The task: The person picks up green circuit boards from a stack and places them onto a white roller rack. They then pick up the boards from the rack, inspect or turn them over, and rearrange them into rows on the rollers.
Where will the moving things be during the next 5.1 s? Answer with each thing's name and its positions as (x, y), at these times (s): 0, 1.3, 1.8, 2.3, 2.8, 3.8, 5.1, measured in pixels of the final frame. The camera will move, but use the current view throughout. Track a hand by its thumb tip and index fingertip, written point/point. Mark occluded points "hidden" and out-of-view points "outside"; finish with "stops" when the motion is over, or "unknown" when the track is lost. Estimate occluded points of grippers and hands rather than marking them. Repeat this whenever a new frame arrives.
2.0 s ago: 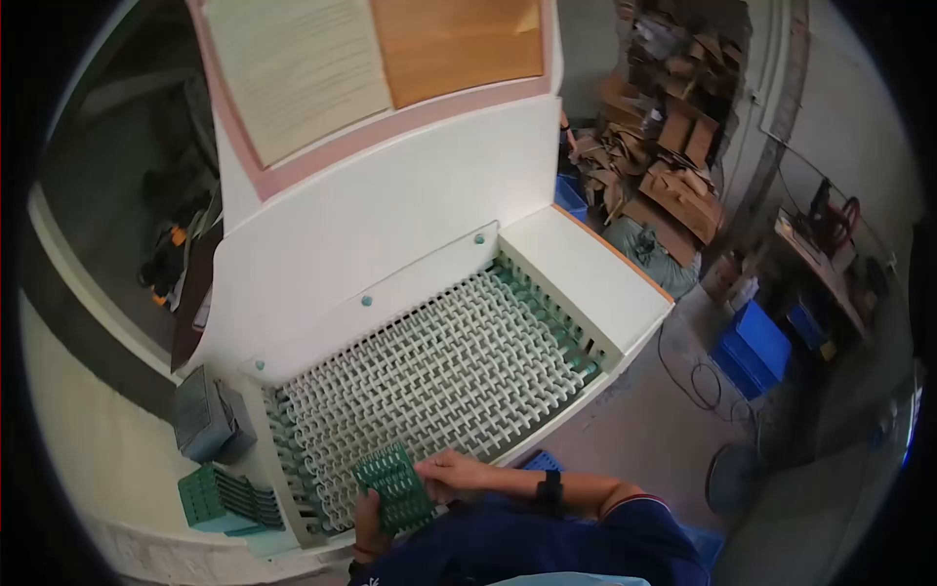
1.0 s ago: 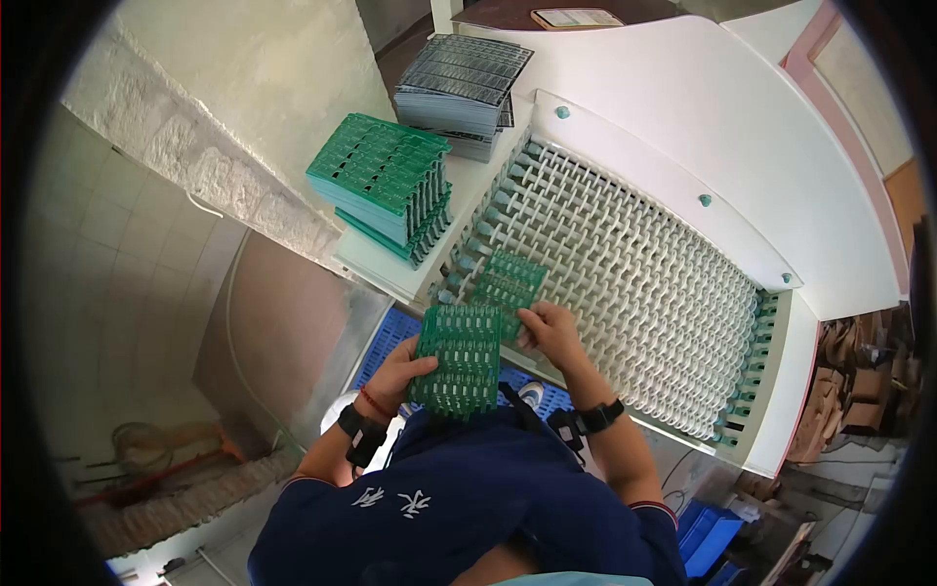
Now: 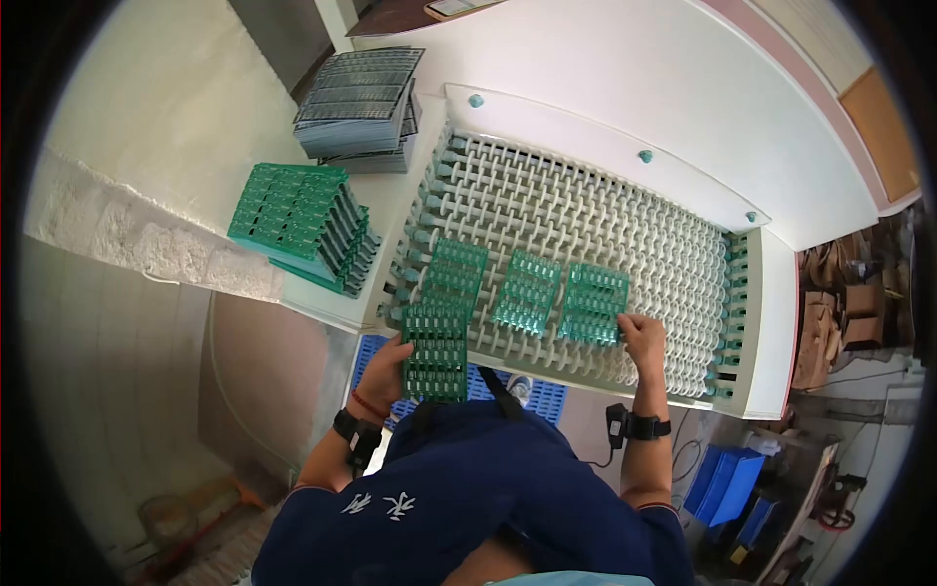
stack of green circuit boards: (435, 352) (466, 353) (453, 363) (435, 358) (416, 379) (432, 360) (471, 359)
green circuit board: (526, 293) (526, 293) (533, 255) (457, 271) stops
green circuit board: (591, 305) (597, 262) stops
green circuit board: hidden (707, 313) (684, 324) stops
green circuit board: hidden hidden hidden (483, 334) (460, 312) (452, 271) (452, 271)
green circuit board: hidden hidden hidden hidden hidden (484, 346) (542, 296)
left hand: (413, 346)/(436, 328) (452, 352)/(459, 331) (441, 365)/(449, 342) (433, 351)/(445, 331) (397, 383)/(418, 354) (423, 357)/(439, 337) (466, 359)/(476, 340)
right hand: (622, 316)/(623, 321) (685, 319)/(700, 311) (525, 293)/(531, 262) (514, 349)/(515, 355) (484, 333)/(486, 343) (531, 333)/(531, 345) (690, 340)/(689, 346)

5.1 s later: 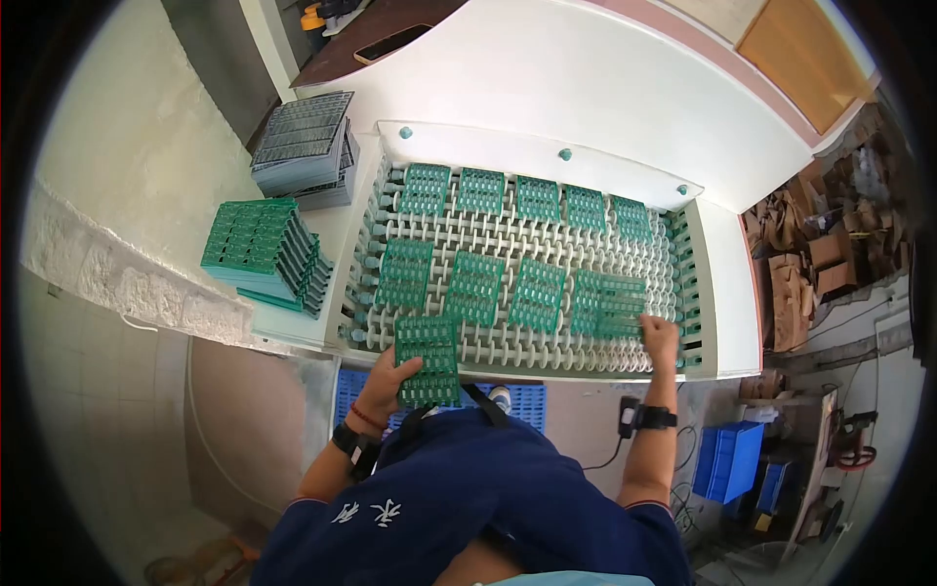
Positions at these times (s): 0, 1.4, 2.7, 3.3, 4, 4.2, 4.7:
stack of green circuit boards: (426, 360) (401, 359) (391, 361) (439, 349) (463, 347) (447, 348) (423, 358)
green circuit board: (621, 306) (630, 213) stops
green circuit board: hidden (452, 324) (412, 279) stops
green circuit board: hidden hidden (480, 319) (545, 280) stops
green circuit board: hidden hidden hidden (501, 326) (588, 248) stops
green circuit board: hidden hidden hidden hidden hidden (533, 318) (646, 301)
left hand: (420, 360)/(428, 342) (386, 361)/(405, 338) (375, 358)/(394, 343) (432, 346)/(442, 329) (448, 347)/(457, 329) (441, 348)/(450, 331) (395, 351)/(420, 341)
right hand: (643, 315)/(645, 322) (486, 336)/(485, 343) (524, 327)/(524, 333) (531, 344)/(530, 349) (505, 372)/(506, 368) (566, 343)/(562, 345) (653, 323)/(661, 320)

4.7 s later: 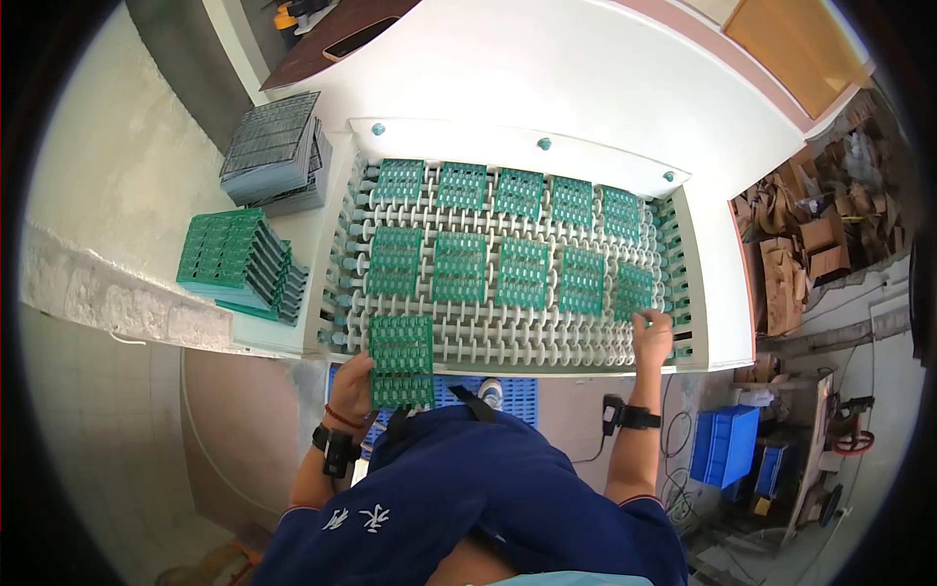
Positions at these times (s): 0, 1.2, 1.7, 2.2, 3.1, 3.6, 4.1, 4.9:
green circuit board: (632, 293) (619, 257) stops
green circuit board: hidden (383, 322) (387, 307) (393, 206) stops
green circuit board: hidden (456, 325) (456, 325) (458, 305) (440, 191) stops
green circuit board: hidden (496, 333) (531, 322) (532, 307) (504, 195) stops
green circuit board: hidden hidden (586, 328) (576, 228) stops
stack of green circuit boards: (220, 249) (220, 249) (220, 249) (220, 249) (220, 249) (217, 248) (249, 240) (446, 314)
left hand: (372, 356)/(397, 344) (402, 348)/(387, 306) (418, 340)/(402, 299) (464, 371)/(471, 324) (361, 390)/(373, 352) (329, 401)/(344, 363) (338, 371)/(334, 316) (441, 329)/(444, 301)
right hand: (640, 315)/(649, 311) (515, 343)/(518, 352) (611, 338)/(614, 343) (509, 355)/(516, 326) (458, 347)/(459, 187) (235, 309)/(212, 197) (258, 311)/(259, 196) (496, 333)/(500, 340)

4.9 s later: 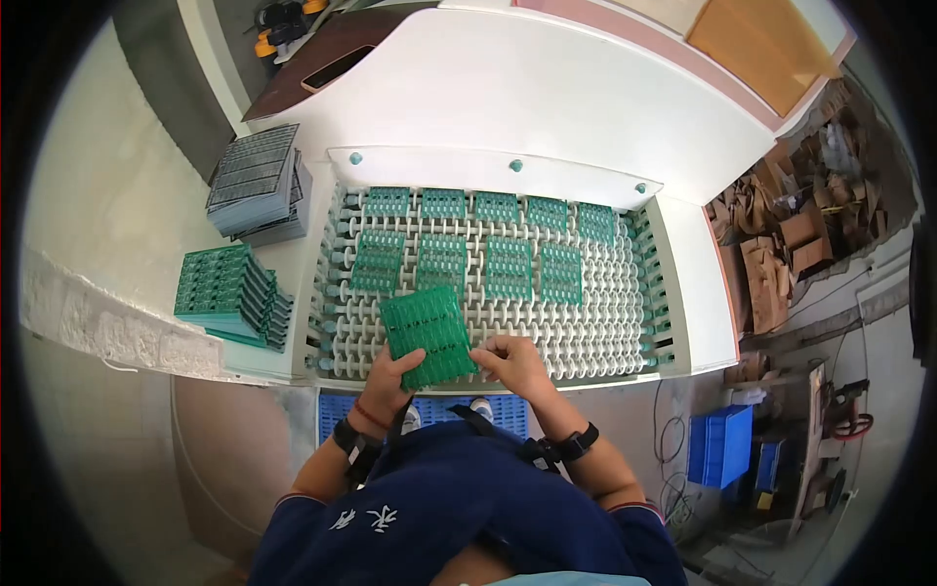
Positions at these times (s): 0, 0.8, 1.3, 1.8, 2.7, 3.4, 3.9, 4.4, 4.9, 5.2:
stack of green circuit boards: (427, 337) (409, 354) (419, 363) (356, 395) (365, 366) (376, 375) (395, 373) (414, 371) (388, 394) (394, 387)
green circuit board: hidden (613, 264) (562, 230) (562, 230) (562, 230) (562, 230) (562, 230) (562, 230) hidden hidden
green circuit board: hidden hidden hidden (382, 324) (360, 244) stops
green circuit board: hidden hidden hidden hidden (433, 309) (421, 229) stops
green circuit board: hidden hidden hidden hidden hidden (464, 294) (476, 260) stops
green circuit board: hidden hidden hidden hidden hidden hidden (555, 292) (536, 265) stops
green circuit board: hidden hidden hidden hidden hidden hidden hidden (507, 313) (609, 283) (570, 260)
left hand: (422, 351)/(424, 325) (397, 364)/(404, 344) (406, 371)/(413, 354) (331, 408)/(348, 384) (347, 376)/(353, 361) (361, 389)/(369, 369) (377, 388)/(385, 369) (408, 381)/(416, 360) (367, 405)/(381, 383) (379, 400)/(388, 379)
right hand: (476, 353)/(480, 359) (627, 288)/(636, 284) (456, 370)/(465, 371) (418, 340)/(428, 349) (470, 319)/(477, 331) (504, 304)/(509, 316) (578, 305)/(593, 301) (534, 331)/(535, 339) (615, 298)/(635, 285) (446, 390)/(451, 385)

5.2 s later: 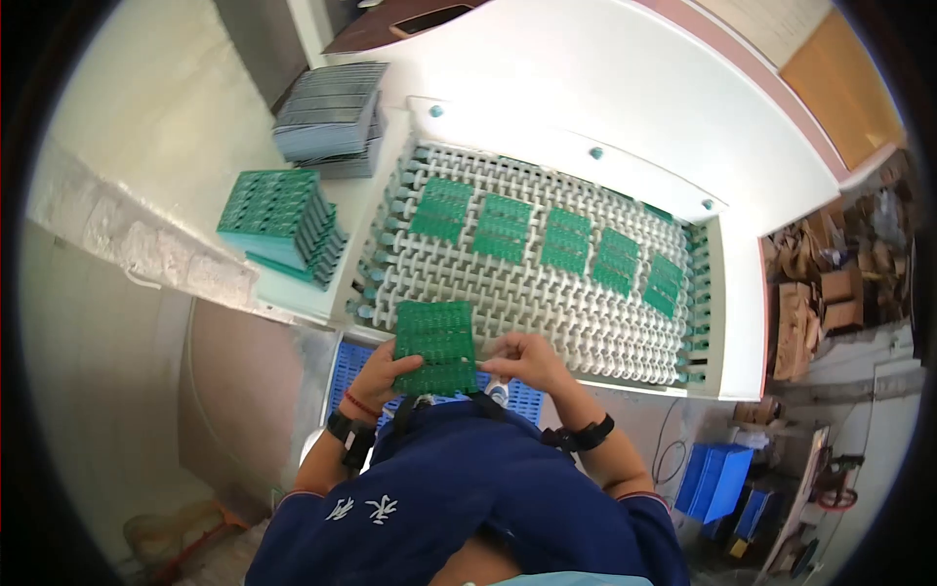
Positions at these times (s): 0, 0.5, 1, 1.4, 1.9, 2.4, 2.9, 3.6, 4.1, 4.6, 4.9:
stack of green circuit boards: (435, 347) (375, 356) (383, 346) (441, 335) (425, 344) (471, 338) (433, 347) (440, 341) hidden hidden hidden
green circuit board: hidden (473, 300) (435, 205) stops
green circuit board: hidden hidden (443, 290) (481, 262) stops
green circuit board: hidden hidden hidden hidden (595, 305) (618, 224) stops
green circuit board: hidden hidden hidden hidden hidden hidden (667, 317) (648, 285) stops
green circuit board: hidden hidden hidden hidden hidden hidden hidden hidden (424, 309) (424, 292) (421, 272)
green circuit board: hidden hidden hidden hidden hidden hidden hidden hidden (487, 321) (496, 310) (498, 300)
green circuit board: hidden hidden hidden hidden hidden hidden hidden hidden hidden (583, 329) (610, 332)
left hand: (421, 358)/(432, 339) (356, 363)/(382, 342) (365, 354)/(382, 339) (426, 339)/(442, 323) (407, 344)/(429, 331) (454, 342)/(470, 329) (410, 346)/(438, 333) (421, 342)/(441, 334) (418, 314)/(409, 291) (440, 333)/(436, 291) (487, 365)/(505, 328)
right hand: (492, 360)/(496, 356) (501, 321)/(502, 329) (490, 308)/(489, 315) (480, 347)/(479, 349) (616, 324)/(614, 326) (512, 362)/(512, 357) (677, 337)/(677, 337) (476, 356)/(477, 359) (511, 334)/(515, 343) (609, 341)/(607, 347) (620, 345)/(635, 337)

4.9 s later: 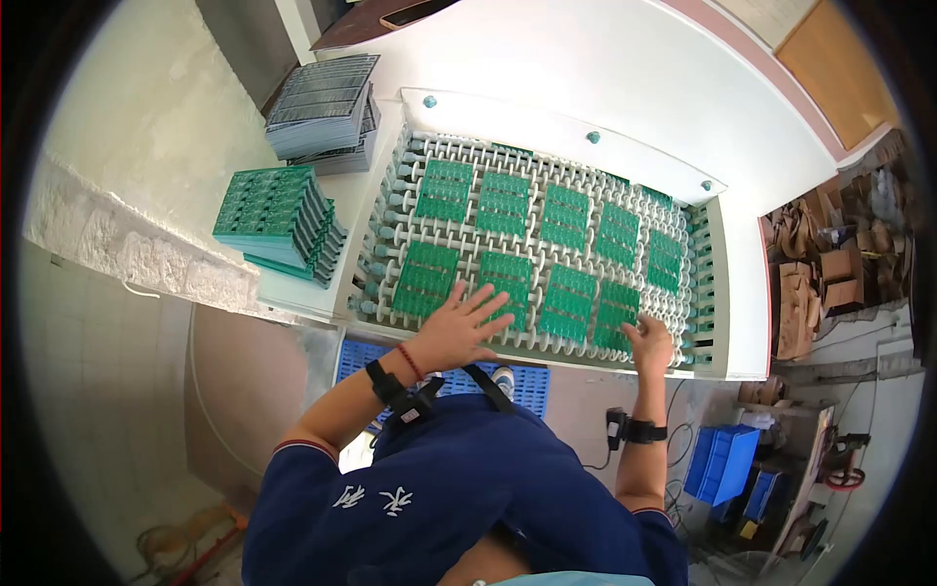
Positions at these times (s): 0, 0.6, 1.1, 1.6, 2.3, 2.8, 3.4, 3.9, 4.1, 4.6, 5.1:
green circuit board: (502, 289) (500, 280) (506, 233) stops
green circuit board: (567, 303) (569, 292) (573, 244) stops
green circuit board: (615, 316) (620, 228) stops
stack of green circuit boards: (263, 202) (263, 202) (263, 202) (263, 202) (347, 211) (469, 293) (484, 314) (436, 334) (432, 337) (430, 333) (389, 344)
green circuit board: hidden hidden hidden hidden hidden hidden hidden hidden hidden (468, 312) (420, 259)
left hand: (494, 355)/(510, 317) (492, 349)/(509, 314) (423, 367)/(437, 317) (378, 384)/(397, 339) (371, 331)/(366, 272) (462, 296)/(480, 278) (467, 312)/(480, 299) (426, 335)/(436, 317) (419, 338)/(429, 321) (420, 330)/(432, 317) (367, 348)/(386, 327)
right hand: (626, 329)/(641, 320) (550, 339)/(561, 309) (621, 405)/(617, 338) (285, 266)/(273, 146) (359, 288)/(391, 175) (459, 352)/(516, 281) (538, 329)/(536, 333) (680, 278)/(683, 279) (660, 272)/(665, 270) (497, 334)/(498, 339) (443, 280)/(446, 290)

